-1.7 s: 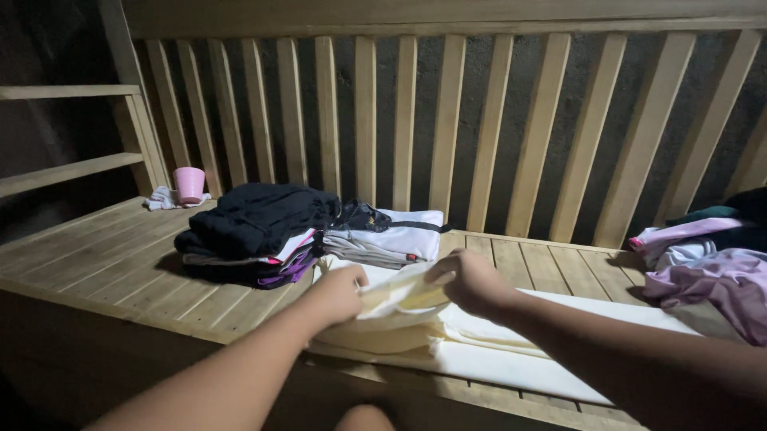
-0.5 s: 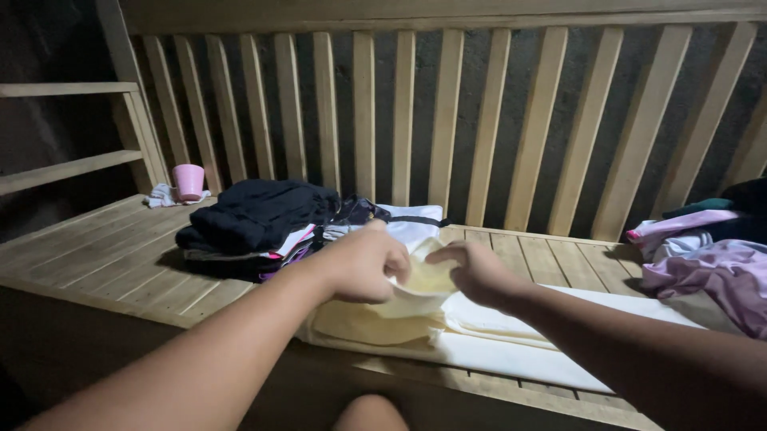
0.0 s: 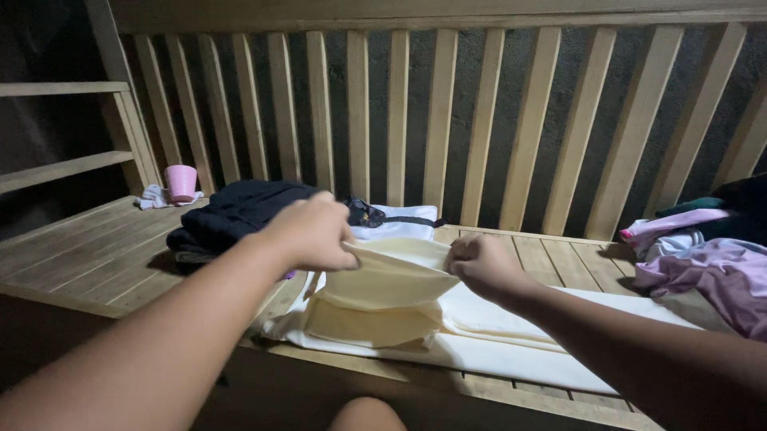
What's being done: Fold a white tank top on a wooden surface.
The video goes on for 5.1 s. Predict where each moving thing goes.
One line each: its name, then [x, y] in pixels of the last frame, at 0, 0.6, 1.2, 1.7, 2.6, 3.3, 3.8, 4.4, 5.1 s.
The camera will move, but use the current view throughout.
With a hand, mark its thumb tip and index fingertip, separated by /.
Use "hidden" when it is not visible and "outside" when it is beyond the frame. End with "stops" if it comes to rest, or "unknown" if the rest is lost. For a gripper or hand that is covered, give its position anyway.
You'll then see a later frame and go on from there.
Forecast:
cream-white top: [461, 318] [460, 321] [460, 325] [461, 332] [467, 335] [480, 340] [474, 339] stops
left hand: [351, 267]/[348, 245] [328, 246]/[329, 233] [325, 246]/[328, 242] [337, 290]/[348, 271] [338, 301]/[343, 268] [314, 265]/[318, 258] [318, 267]/[331, 251] [313, 265]/[313, 265] [358, 256]/[348, 252]
right hand: [457, 268]/[449, 272] [426, 286]/[427, 280] [427, 287]/[422, 277] [418, 300]/[413, 281] [420, 310]/[414, 291] [425, 296]/[427, 278] [404, 289]/[405, 272] [393, 295]/[397, 276] [422, 296]/[423, 279]

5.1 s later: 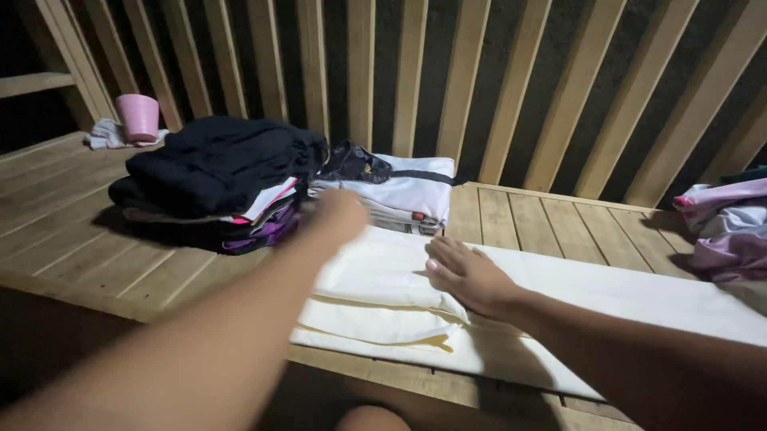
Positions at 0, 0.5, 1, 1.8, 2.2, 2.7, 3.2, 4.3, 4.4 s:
cream-white top: [485, 314] [483, 302] [497, 309] [509, 318] [519, 328] [516, 319] [508, 316] [478, 307] [459, 300]
left hand: [356, 211]/[344, 206] [409, 256]/[402, 234] [399, 254]/[386, 231] [398, 252]/[381, 228] [556, 278]/[522, 254] [717, 335]/[663, 290] outside/[753, 322] [638, 283]/[641, 219] [615, 277]/[628, 224]
right hand: [433, 265]/[434, 243] [497, 279]/[497, 255] [591, 307]/[600, 279] [683, 337]/[693, 309] [723, 348]/[732, 320] outside outside [734, 285]/[686, 266] [732, 297]/[684, 284]

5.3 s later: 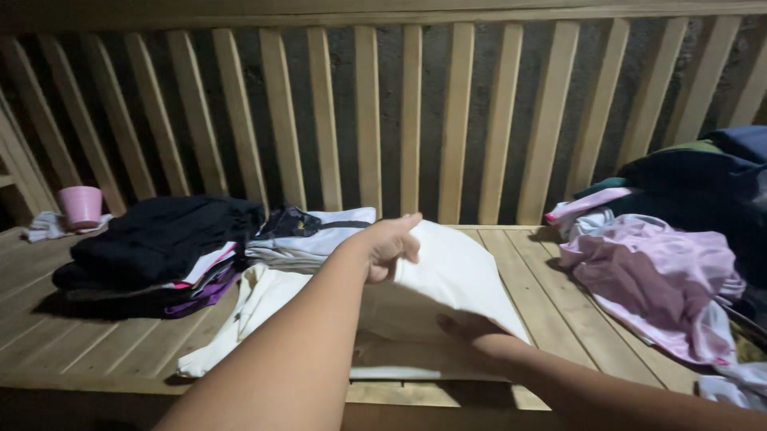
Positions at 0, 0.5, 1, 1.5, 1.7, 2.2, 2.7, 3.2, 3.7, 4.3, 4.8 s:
cream-white top: [383, 317] [389, 324] [414, 330] [410, 320] [408, 317] [407, 317] [408, 316] [413, 319] [415, 317] [413, 323] [410, 323]
left hand: [415, 252]/[416, 225] [410, 314]/[407, 276] [439, 329]/[434, 285] [440, 308]/[436, 296] [436, 308]/[436, 300] [439, 319]/[435, 290] [440, 288]/[442, 274] [469, 292]/[465, 283] [517, 291]/[501, 269] [527, 300]/[503, 279] [531, 302]/[507, 273]
right hand: [445, 316]/[439, 328] [478, 342]/[466, 352] [502, 340]/[495, 338] [496, 363]/[489, 356] [494, 350]/[484, 348] [485, 295]/[496, 274] [531, 345]/[531, 323] [536, 295]/[537, 275] [517, 266]/[519, 251] [510, 269]/[502, 264] [506, 269]/[510, 273]

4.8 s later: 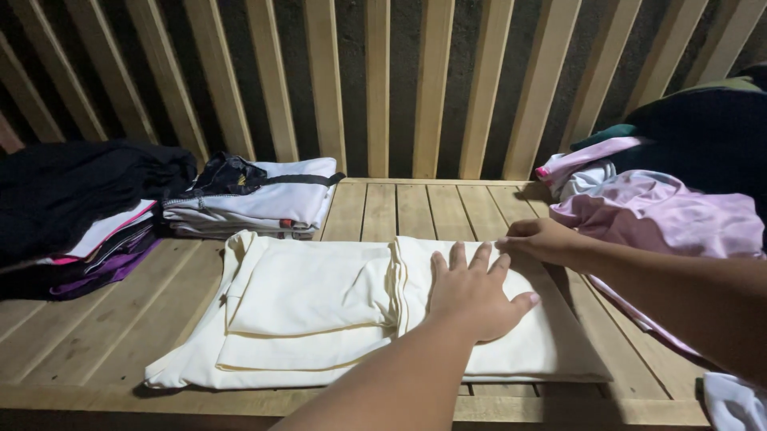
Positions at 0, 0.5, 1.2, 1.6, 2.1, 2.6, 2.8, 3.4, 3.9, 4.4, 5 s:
cream-white top: [378, 309] [375, 309] [374, 308] [373, 309] [366, 314] [373, 313] [372, 316] [381, 305] [424, 302] [478, 288] [492, 275]
left hand: [534, 296]/[503, 252] [533, 298]/[503, 253] [520, 299]/[490, 265] [501, 302]/[484, 267] [515, 302]/[487, 254] [521, 307]/[463, 260] [511, 319]/[454, 268] [471, 314]/[407, 269] [474, 318]/[417, 275] [454, 246]/[431, 258] [491, 68]/[495, 139]
right hand: [501, 242]/[505, 246] [498, 239]/[504, 240] [498, 236]/[495, 219] [486, 251]/[483, 245] [519, 288]/[518, 263] [530, 326]/[532, 283] [531, 325]/[533, 290] [535, 300]/[544, 310] [577, 252]/[581, 246] [635, 197]/[627, 201] [511, 149]/[506, 143]

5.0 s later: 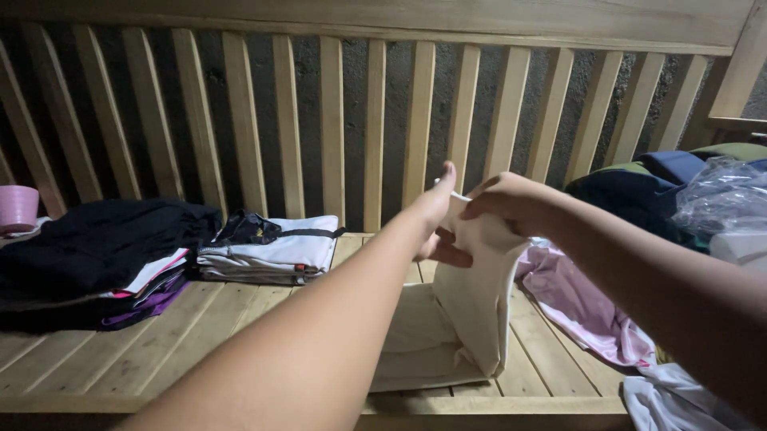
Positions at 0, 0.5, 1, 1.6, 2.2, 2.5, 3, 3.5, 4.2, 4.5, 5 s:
cream-white top: [461, 305] [463, 312] [462, 344] [436, 316] [417, 319] [410, 325] [407, 323] [405, 325] [403, 329] [404, 331] [410, 335]
left hand: [452, 166]/[458, 209] [462, 218]/[472, 220] [457, 235]/[457, 233] [430, 237]/[432, 232] [364, 292]/[365, 291] [350, 317]/[354, 315] [351, 312]/[356, 301] [351, 307]/[351, 292] [349, 319]/[347, 321] [357, 313]/[351, 311] [410, 305]/[391, 293]
right hand: [468, 216]/[466, 212] [447, 230]/[440, 219] [441, 296]/[412, 309] [408, 333]/[430, 297] [398, 373]/[410, 344] [400, 378]/[405, 351] [407, 377]/[408, 375] [405, 299]/[413, 286] [419, 325]/[430, 298] [414, 332]/[431, 301] [416, 319]/[432, 306]

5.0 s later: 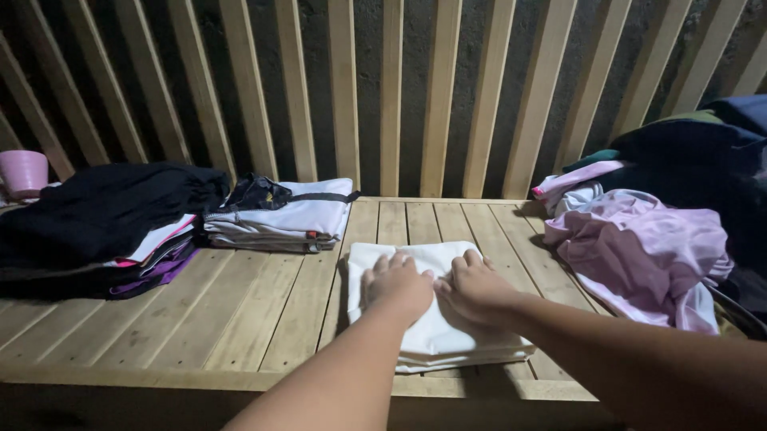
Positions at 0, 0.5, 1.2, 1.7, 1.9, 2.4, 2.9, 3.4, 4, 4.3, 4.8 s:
left hand: [432, 273]/[411, 258] [425, 266]/[383, 247] [399, 262]/[354, 246] [363, 243]/[359, 241] [385, 253]/[359, 244] [379, 246]/[360, 247] [373, 250]/[342, 245] [369, 262]/[356, 240] [424, 274]/[396, 258] [393, 278]/[371, 262] [402, 294]/[390, 272]
right hand: [438, 287]/[456, 273] [436, 272]/[443, 258] [427, 268]/[449, 251] [455, 254]/[463, 249] [454, 255]/[464, 250] [451, 251]/[468, 245] [461, 253]/[471, 230] [438, 277]/[445, 265] [438, 287]/[454, 268] [452, 280]/[475, 272] [472, 269]/[480, 281]

